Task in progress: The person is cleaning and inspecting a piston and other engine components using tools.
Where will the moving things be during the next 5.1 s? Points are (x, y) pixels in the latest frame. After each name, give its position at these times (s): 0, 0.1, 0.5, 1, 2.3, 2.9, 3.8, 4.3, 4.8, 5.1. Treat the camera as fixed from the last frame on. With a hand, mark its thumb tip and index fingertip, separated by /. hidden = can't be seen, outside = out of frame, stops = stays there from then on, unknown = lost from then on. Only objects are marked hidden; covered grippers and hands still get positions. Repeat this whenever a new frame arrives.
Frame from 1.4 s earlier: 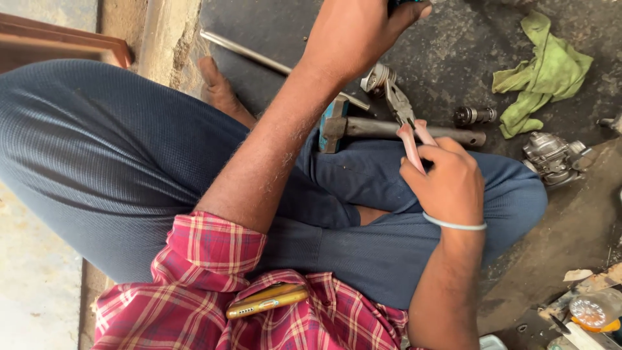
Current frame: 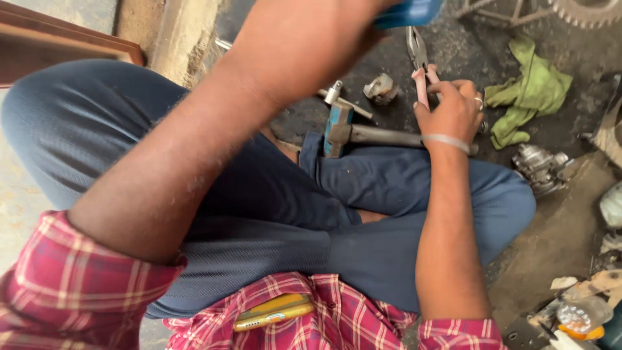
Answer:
pink-handled pliers: (422, 70) (419, 73) (419, 37) stops
metal piston: (380, 88) (380, 88) (377, 87) (390, 89) (377, 99) (390, 86) (408, 88) (411, 85) (406, 84) (404, 83)
blue-handled screwdriver: (361, 14) (356, 15) (383, 36) (379, 37) (372, 37) (403, 3) (398, 16) (398, 38) (390, 17) (390, 16)
right hand: (415, 108)/(431, 92) (399, 109)/(422, 78) (373, 105)/(390, 70) (388, 102)/(404, 61) (384, 122)/(402, 77) (388, 110)/(412, 72) (404, 94)/(432, 61) (402, 96)/(430, 57) (400, 92)/(428, 54) (397, 92)/(425, 55)

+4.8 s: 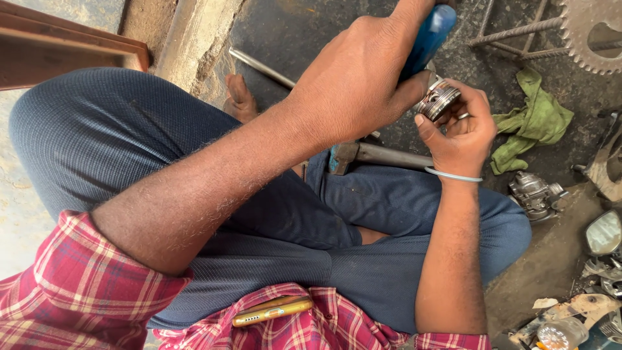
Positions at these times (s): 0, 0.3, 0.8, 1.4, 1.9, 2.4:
metal piston: (438, 101) (437, 100) (431, 105) (437, 111) (445, 115) (402, 71)
blue-handled screwdriver: (426, 44) (425, 43) (425, 44) (403, 54) (425, 82) (376, 68)
left hand: (423, 75)/outside (420, 76)/outside (413, 75)/outside (423, 77)/(404, 63) (473, 105)/(451, 115) (410, 79)/(402, 57)
right hand: (416, 115)/(445, 83) (414, 114)/(442, 85) (409, 120)/(435, 86) (419, 132)/(442, 88) (432, 138)/(463, 81) (397, 87)/(353, 103)

